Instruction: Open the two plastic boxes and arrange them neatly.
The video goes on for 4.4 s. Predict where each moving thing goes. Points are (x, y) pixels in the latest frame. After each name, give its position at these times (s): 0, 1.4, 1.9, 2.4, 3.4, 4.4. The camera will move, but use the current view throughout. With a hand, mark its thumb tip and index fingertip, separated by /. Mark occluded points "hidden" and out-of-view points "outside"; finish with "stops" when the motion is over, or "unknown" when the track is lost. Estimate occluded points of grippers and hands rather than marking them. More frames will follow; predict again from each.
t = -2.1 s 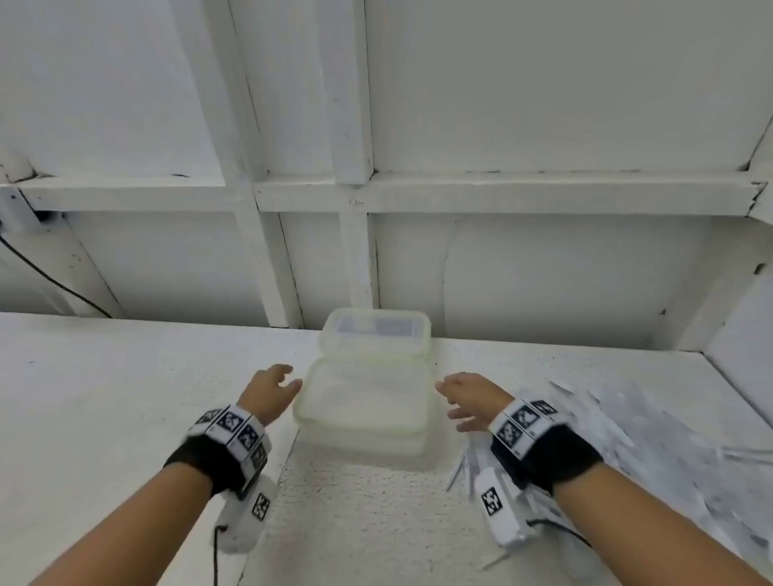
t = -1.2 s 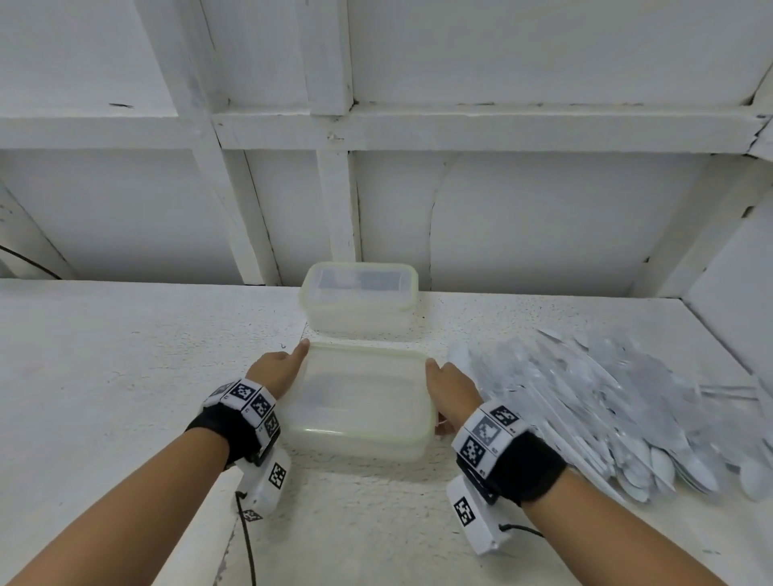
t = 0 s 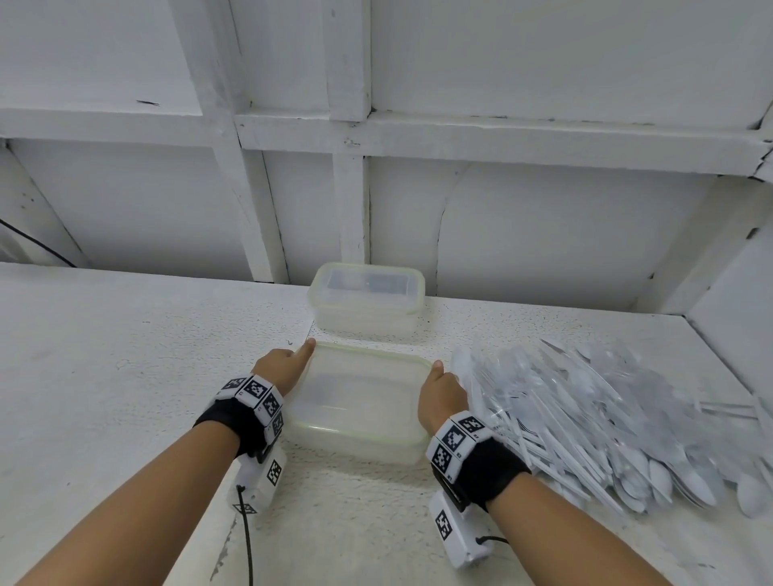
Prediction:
large clear plastic box: (359, 412) (364, 408) (364, 436) (360, 436) (354, 424) (356, 388)
large green-rimmed lid: (359, 393) (360, 391) (363, 416) (357, 417) (400, 351) (367, 417)
left hand: (311, 340)/(295, 376) (293, 370)/(284, 406) (321, 346)/(310, 374) (320, 350)/(309, 379) (317, 362)/(292, 353) (314, 378)/(295, 353)
right hand: (443, 360)/(437, 384) (405, 371)/(419, 356) (409, 362)/(408, 393) (411, 352)/(410, 371) (404, 342)/(393, 320) (423, 375)/(422, 390)

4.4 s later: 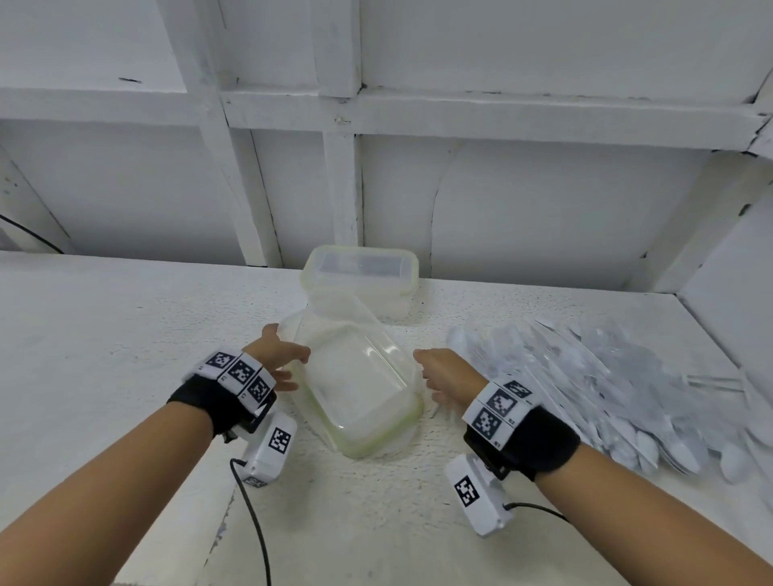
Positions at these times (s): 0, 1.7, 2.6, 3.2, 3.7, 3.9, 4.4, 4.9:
large clear plastic box: (350, 369) (344, 397) stops
large green-rimmed lid: (362, 396) (349, 420) stops
small clear plastic box: (361, 288) (359, 290) (357, 290) (341, 298) (342, 299) (342, 299) (340, 298) (343, 284)
small green-rimmed lid: (361, 267) (358, 275) (357, 277) (339, 289) (340, 290) (340, 291) (338, 291) (336, 231)
left hand: (308, 358)/(289, 335) (309, 262)/(311, 271) (311, 244)/(304, 267) (300, 291)/(296, 305) (298, 287)/(296, 298) (299, 287)/(295, 298) (299, 285)/(289, 300) (291, 205)/(302, 232)
right hand: (416, 353)/(416, 369) (417, 260)/(414, 270) (399, 250)/(407, 253) (378, 284)/(397, 293) (378, 263)/(385, 284) (366, 260)/(378, 282) (360, 262)/(374, 274) (363, 231)/(357, 231)

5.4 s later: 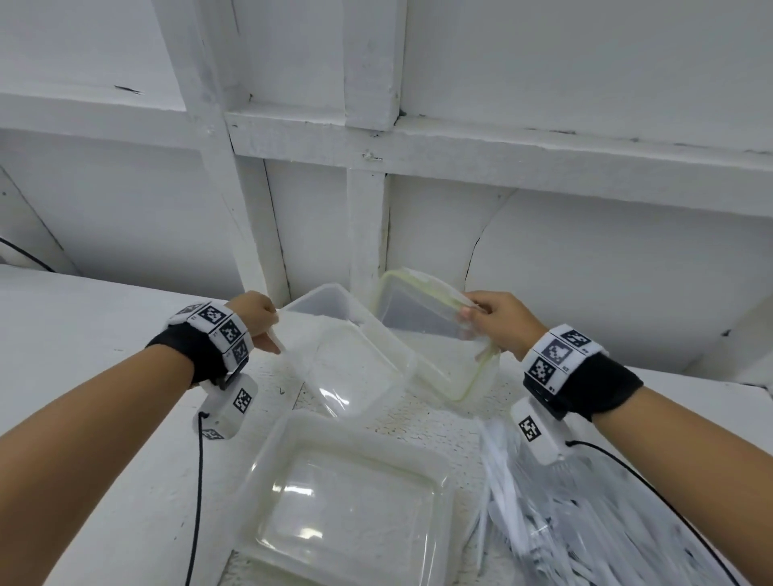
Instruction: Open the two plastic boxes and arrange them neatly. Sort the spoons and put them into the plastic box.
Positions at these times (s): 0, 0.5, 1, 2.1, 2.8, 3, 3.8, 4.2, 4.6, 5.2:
large clear plastic box: (348, 501) (348, 501) (348, 501) (348, 501) (348, 501) (348, 501) (343, 464) stops
large green-rimmed lid: (353, 520) (353, 520) (353, 520) (353, 520) (353, 520) (353, 520) (343, 489) (349, 490) stops
small clear plastic box: (342, 350) (365, 357) (371, 358) (369, 345) stops
small green-rimmed lid: (437, 335) (385, 383) (376, 379) (368, 365) stops
left hand: (275, 319)/(276, 326) (292, 323)/(295, 331) (310, 324)/(309, 330) (303, 328)/(305, 340) (280, 362)/(277, 391) (285, 403)/(277, 443) (281, 411)/(269, 439) (272, 395)/(263, 396) (460, 460)/(466, 455) (574, 576)/(578, 527)
right hand: (462, 308)/(449, 303) (437, 315)/(424, 339) (432, 352)/(445, 368) (432, 340)/(429, 350) (453, 370)/(450, 380) (443, 425)/(451, 433) (424, 422)/(425, 440) (442, 434)/(439, 455) (642, 527)/(616, 498) outside/(604, 545)

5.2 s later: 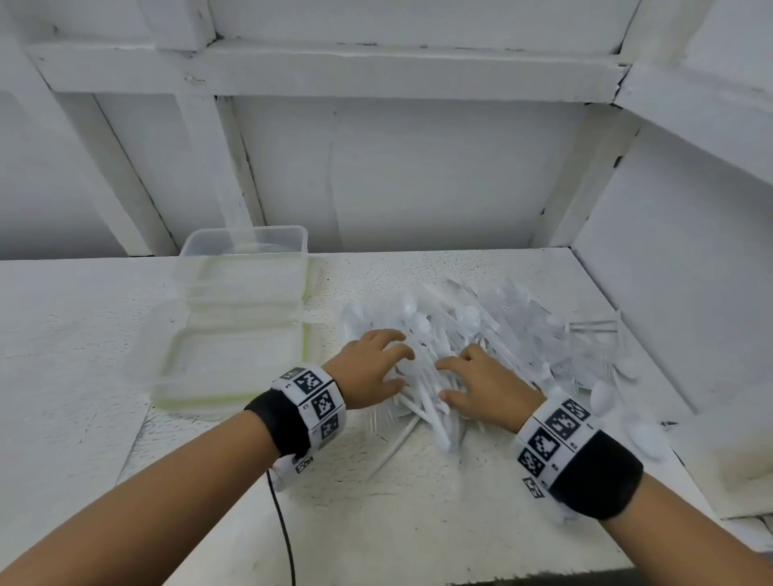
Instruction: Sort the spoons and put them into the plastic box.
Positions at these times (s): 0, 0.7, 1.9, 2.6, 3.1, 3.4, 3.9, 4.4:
bunch of white plastic cutlery: hidden hidden (439, 400) (432, 389) (398, 396) (408, 392) (423, 357) (396, 365)
white plastic spoon: hidden hidden hidden hidden (345, 402) (313, 378) (354, 394) (331, 378)
left hand: (406, 380)/(414, 352) (406, 372)/(415, 342) (390, 415)/(397, 412) (354, 418)/(342, 402) (321, 407)/(307, 410) (289, 385)/(298, 387) (348, 423)/(335, 421) (318, 412)/(310, 421)
right hand: (435, 391)/(431, 358) (468, 354)/(459, 345) (476, 392)/(458, 399) (447, 398)/(438, 406) (422, 415)/(431, 422) (426, 411)/(443, 420) (426, 380)/(426, 388) (387, 400)/(402, 407)

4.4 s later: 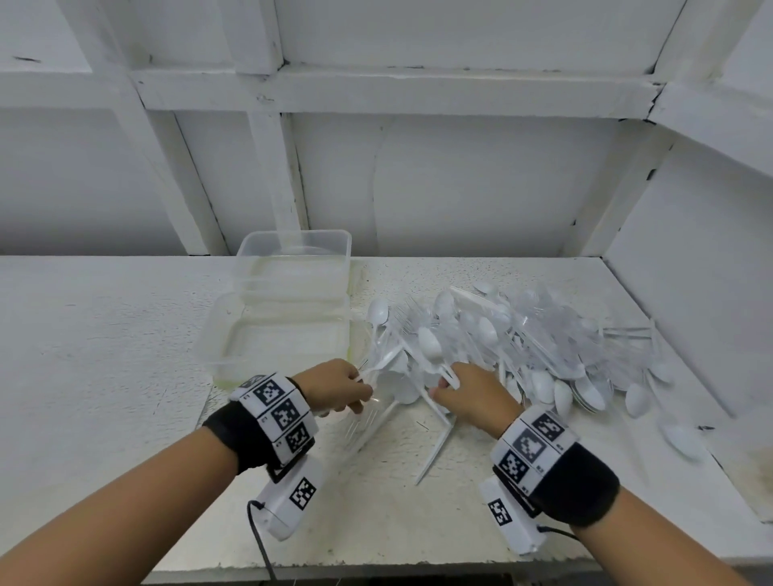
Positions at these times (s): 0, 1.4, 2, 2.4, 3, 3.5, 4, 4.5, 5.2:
bunch of white plastic cutlery: (438, 356) (485, 383) (453, 306) (437, 297) (436, 299) (424, 318) (414, 334) (408, 348) (407, 345)
white plastic spoon: (379, 365) (395, 358) (377, 337) (388, 338) (390, 353) (392, 350) (407, 343) (403, 352) (404, 349)
left hand: (366, 396)/(360, 403) (388, 389)/(379, 391) (390, 352)/(399, 356) (386, 346)/(399, 358) (398, 347)/(411, 364) (395, 332)/(412, 338) (413, 337)/(428, 345) (408, 342)/(420, 350) (409, 341)/(418, 350)
right hand: (430, 389)/(444, 395) (486, 388)/(477, 388) (428, 322)/(431, 332) (416, 294)/(409, 306) (417, 311)/(418, 310) (419, 327)/(411, 333) (418, 326)/(414, 329) (426, 326)/(417, 324) (413, 322)/(408, 322)

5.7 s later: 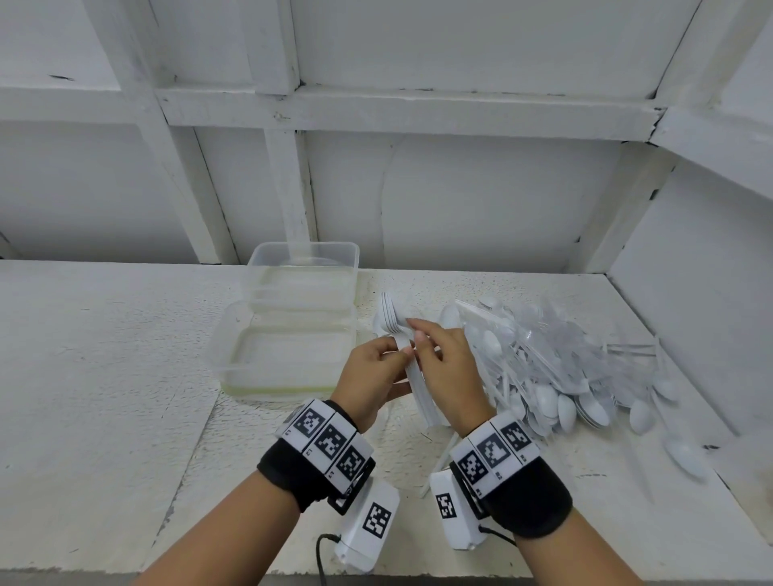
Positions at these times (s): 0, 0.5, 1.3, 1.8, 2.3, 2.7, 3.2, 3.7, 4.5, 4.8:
bunch of white plastic cutlery: (408, 356) (383, 332) (279, 312) (268, 364) (271, 365) (286, 365) hidden hidden hidden hidden
white plastic spoon: (408, 359) (383, 335) (279, 312) (268, 364) (271, 365) (286, 365) hidden hidden hidden hidden
left hand: (412, 347)/(414, 359) (392, 328)/(392, 338) (225, 299)/(219, 304) (224, 326)/(225, 319) (227, 323)/(223, 322) (268, 285)/(268, 286) (394, 296)/(395, 297) (387, 321)/(384, 314) (394, 276)/(389, 277) (394, 292)/(399, 280)
right hand: (420, 329)/(403, 315) (397, 318)/(393, 300) (308, 314)/(303, 309) (291, 364)/(285, 363) (290, 362)/(285, 363) (340, 298)/(336, 296) (458, 307)/(449, 307) (467, 312)/(456, 313) (401, 297)/(401, 279) (410, 289)/(409, 298)

